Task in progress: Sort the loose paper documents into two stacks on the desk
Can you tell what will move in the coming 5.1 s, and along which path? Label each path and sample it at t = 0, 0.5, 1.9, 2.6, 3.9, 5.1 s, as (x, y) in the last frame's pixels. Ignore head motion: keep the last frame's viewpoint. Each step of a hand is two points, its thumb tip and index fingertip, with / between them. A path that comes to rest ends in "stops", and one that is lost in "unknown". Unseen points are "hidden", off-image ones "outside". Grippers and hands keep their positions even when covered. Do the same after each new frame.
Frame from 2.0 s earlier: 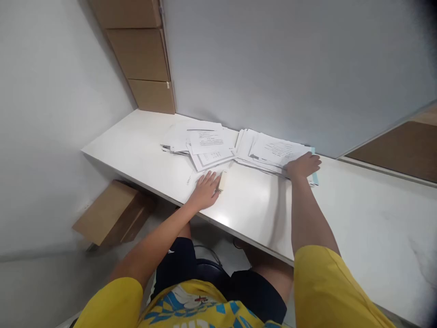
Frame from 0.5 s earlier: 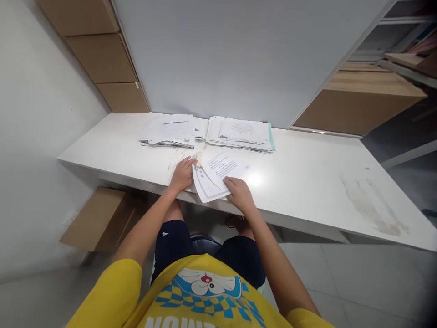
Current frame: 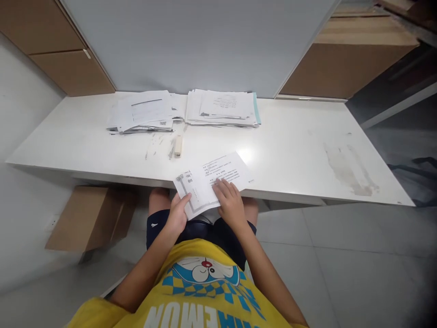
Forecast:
printed text sheets: (213, 183) (203, 177) (206, 188) (188, 182) (191, 171) (216, 103)
left hand: (191, 193)/(188, 188) (179, 187)/(176, 184) (184, 190)/(186, 189) (169, 176)/(169, 168) (186, 144)/(192, 143) (170, 142)/(170, 138)
right hand: (222, 201)/(210, 185) (208, 205)/(208, 184) (232, 192)/(235, 184) (207, 192)/(212, 177) (211, 188)/(213, 172) (230, 102)/(227, 112)

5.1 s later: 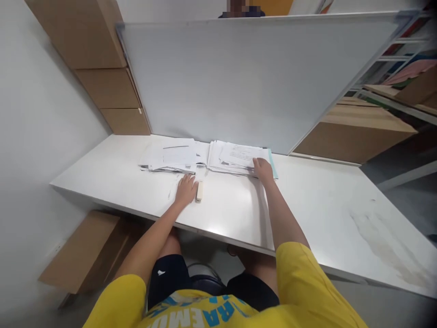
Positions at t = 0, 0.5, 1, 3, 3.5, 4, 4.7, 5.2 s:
sheet with a dark stripe: (174, 153) (174, 153) (174, 153) (173, 148) (179, 167) (186, 195) (186, 301) (209, 277)
left hand: (195, 183)/(195, 179) (191, 185)/(191, 180) (194, 188)/(194, 183) (173, 156)/(159, 147) unknown
right hand: (254, 157)/(250, 163) (263, 184)/(258, 181) unknown

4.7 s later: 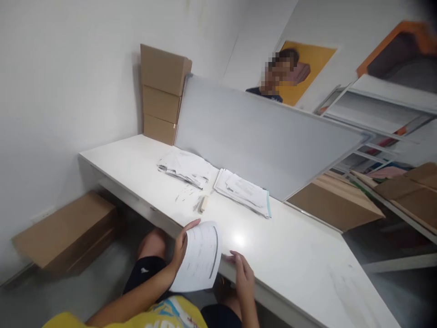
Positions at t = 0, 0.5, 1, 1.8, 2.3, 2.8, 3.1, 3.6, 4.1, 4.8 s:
sheet with a dark stripe: (199, 256) (218, 245) (245, 235) (252, 228) (252, 228) (249, 229) (248, 229) (256, 258) (237, 245) (220, 235)
sheet with a blank side: (188, 166) (188, 166) (195, 162) (209, 248) (251, 264) (260, 247) (248, 256) (252, 257) (233, 245) (216, 235)
left hand: (192, 230)/(198, 221) (189, 236)/(202, 225) (196, 172)/(194, 167) (191, 220)/(188, 226) (239, 232)/(240, 237) (233, 222)/(234, 224) (234, 241)/(237, 232) (226, 236)/(230, 235) (212, 240)/(209, 245) (191, 223)/(190, 228)
right hand: (235, 254)/(227, 253) (225, 257)/(222, 251) (262, 231)/(260, 224) (229, 253)/(229, 245) unknown

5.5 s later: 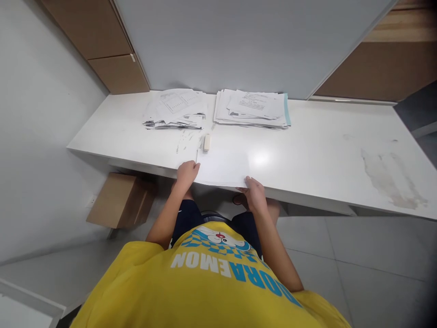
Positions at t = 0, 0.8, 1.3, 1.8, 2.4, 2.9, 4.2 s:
sheet with a dark stripe: (222, 169) (226, 169) (231, 165) hidden hidden hidden hidden
sheet with a blank side: (222, 169) (225, 168) (231, 165) (240, 131) (250, 99) stops
sheets printed with tables: (178, 103) (178, 103) (178, 103) (178, 103) (178, 103) (164, 97) (237, 155)
left hand: (198, 164)/(195, 172) (220, 139)/(220, 136) (213, 136)/(214, 134) (194, 134)/(193, 128) (194, 131)/(191, 127) (176, 113)/(166, 104) (206, 174)/(212, 172)
right hand: (244, 177)/(244, 178) (244, 179)/(246, 180) (253, 178)/(250, 180) unknown

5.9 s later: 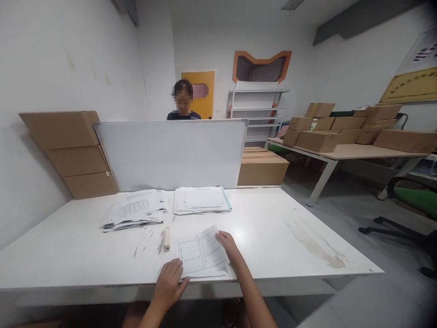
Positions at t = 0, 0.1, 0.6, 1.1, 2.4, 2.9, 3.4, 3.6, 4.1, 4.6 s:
sheets printed with tables: (201, 253) (201, 254) (199, 252) (198, 251) (199, 253) (200, 253) (207, 266) (207, 271) (196, 280) (195, 294)
left hand: (185, 275)/(186, 270) (185, 274)/(185, 271) (182, 274)/(184, 268) (180, 276)/(186, 266) (180, 283)/(188, 272) (181, 283)/(188, 273) (187, 286)/(194, 282) (186, 295)/(193, 291) (164, 298)/(165, 291) (172, 298)/(170, 298)

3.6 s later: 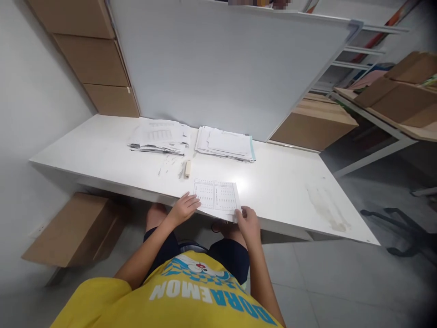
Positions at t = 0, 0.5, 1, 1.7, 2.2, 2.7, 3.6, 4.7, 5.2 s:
sheets printed with tables: (216, 198) (207, 201) (205, 208) (200, 203) (200, 199) (206, 195) (206, 191) (230, 151) (230, 145)
left hand: (194, 207)/(200, 206) (178, 205)/(178, 201) (185, 207)/(182, 206) (175, 196)/(173, 189) (177, 181)/(178, 177) (185, 183)/(187, 174) (190, 192)/(193, 179) (186, 180)/(185, 167) (188, 181)/(187, 169)
right hand: (237, 209)/(237, 208) (231, 207)/(231, 216) (226, 218)/(222, 212) unknown

